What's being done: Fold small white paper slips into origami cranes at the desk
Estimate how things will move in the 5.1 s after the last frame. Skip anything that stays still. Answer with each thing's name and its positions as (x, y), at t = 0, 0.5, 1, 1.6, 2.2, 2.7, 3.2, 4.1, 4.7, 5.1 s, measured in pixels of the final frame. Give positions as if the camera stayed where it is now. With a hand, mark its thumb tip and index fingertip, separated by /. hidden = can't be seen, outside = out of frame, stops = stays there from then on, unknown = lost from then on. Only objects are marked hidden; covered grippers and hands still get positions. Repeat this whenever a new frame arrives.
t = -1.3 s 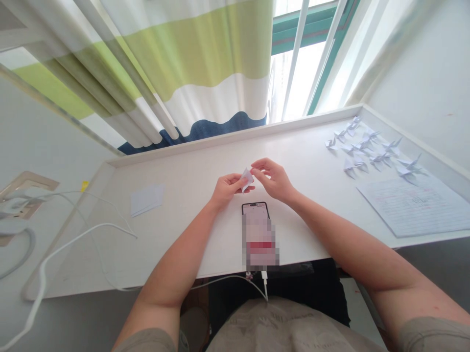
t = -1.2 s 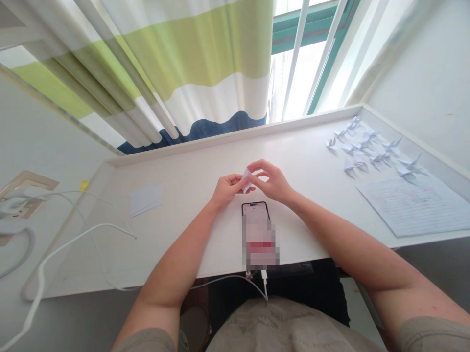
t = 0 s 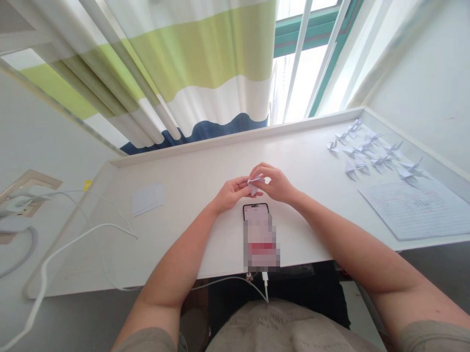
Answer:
left hand: (257, 189)/(261, 181) (245, 182)/(245, 185) (252, 191)/(253, 191) (249, 188)/(251, 184) (250, 181)/(250, 185) (249, 179)/(252, 182) (249, 178)/(248, 180) (253, 179)/(254, 180) (253, 177)/(249, 177) (252, 176)/(249, 171)
right hand: (251, 182)/(251, 183) (252, 181)/(253, 183) (254, 182)/(253, 186) (255, 185)/(252, 188) (255, 182)/(256, 186) (256, 179)/(257, 182) (257, 180)/(256, 182) (260, 179)/(259, 181) (264, 177)/(256, 179) (258, 177)/(255, 177)

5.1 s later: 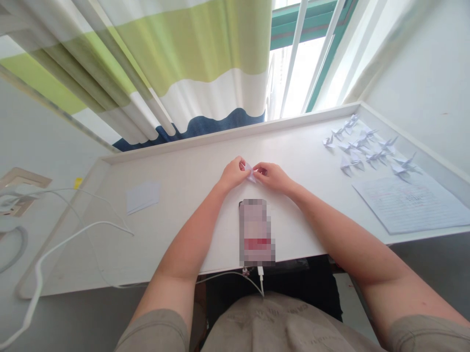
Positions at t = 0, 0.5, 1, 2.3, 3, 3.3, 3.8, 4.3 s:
left hand: (248, 173)/(245, 168) (238, 173)/(245, 172) (244, 179)/(248, 180) (241, 180)/(244, 174) (245, 176)/(249, 179) (245, 177)/(249, 176) (242, 178)/(246, 179) (245, 183)/(246, 187)
right hand: (254, 173)/(251, 173) (254, 176)/(252, 177) (249, 180)/(250, 182) (251, 179)/(253, 182) (252, 173)/(246, 168) (252, 175)/(245, 175) (253, 179)/(250, 182) (250, 182)/(250, 185)

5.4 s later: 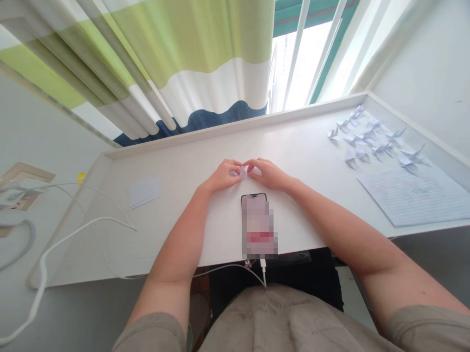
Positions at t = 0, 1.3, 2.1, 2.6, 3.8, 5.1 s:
left hand: (240, 178)/(241, 181) (240, 177)/(239, 181) (240, 175)/(244, 176) (241, 175)/(246, 175) (240, 176)/(241, 177) (249, 171)/(246, 164)
right hand: (249, 174)/(242, 170) (252, 179)/(241, 184) (252, 178)/(243, 181) (253, 177)/(244, 178) (250, 177)/(248, 179) (249, 170)/(251, 159)

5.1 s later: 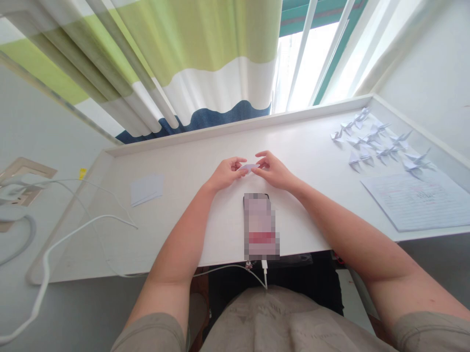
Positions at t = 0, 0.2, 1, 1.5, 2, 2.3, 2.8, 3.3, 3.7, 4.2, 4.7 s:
left hand: (251, 171)/(248, 164) (256, 168)/(247, 166) (259, 176)/(254, 168) (259, 177)/(255, 167) (257, 171)/(252, 159) (258, 170)/(252, 164) (260, 172)/(255, 162) (260, 167)/(257, 167) (260, 167)/(257, 167) (264, 174)/(261, 171) (263, 171)/(258, 167)
right hand: (251, 170)/(254, 159) (252, 169)/(255, 159) (259, 177)/(253, 175) (256, 178)/(253, 180) (256, 168)/(261, 160) (256, 167)/(259, 159) (254, 165)/(259, 152) (255, 161)/(256, 157) (256, 162)/(255, 158) (256, 165)/(257, 167) (259, 152)/(261, 154)

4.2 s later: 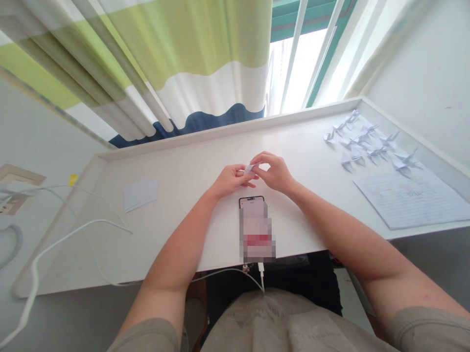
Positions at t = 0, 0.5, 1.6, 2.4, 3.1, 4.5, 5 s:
left hand: (258, 176)/(256, 173) (257, 173)/(253, 169) (256, 168)/(257, 173) (259, 170)/(260, 175) (258, 172)/(256, 178) (255, 169)/(251, 177) (254, 165)/(250, 172)
right hand: (251, 167)/(251, 169) (254, 155)/(255, 156) (250, 159)/(248, 167) (250, 156)/(256, 171) (247, 163)/(257, 174) (258, 149)/(253, 172) (250, 158)/(255, 173)

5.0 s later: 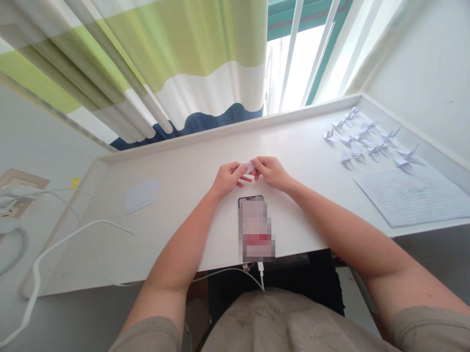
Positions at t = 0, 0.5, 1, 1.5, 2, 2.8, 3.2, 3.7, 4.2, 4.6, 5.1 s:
small white folded paper slip: (248, 168) (247, 172) (242, 172) (249, 179) (244, 171) stops
left hand: (252, 164)/(249, 172) (252, 168)/(250, 173) (253, 172)/(249, 176) (250, 179)/(246, 183) (251, 167)/(246, 174) (237, 161)/(239, 167) (246, 174)/(249, 177) (244, 175)/(247, 180) (245, 173)/(246, 177) (244, 173)/(245, 177) (243, 171)/(244, 174)
right hand: (248, 157)/(254, 172) (245, 166)/(248, 172) (242, 168)/(248, 173) (257, 206)/(241, 178) (250, 170)/(247, 169) (250, 169)/(249, 171) (253, 175)/(249, 176) (253, 176)/(248, 179) (252, 175)/(246, 176) (248, 173)/(247, 178) (249, 169)/(247, 172)

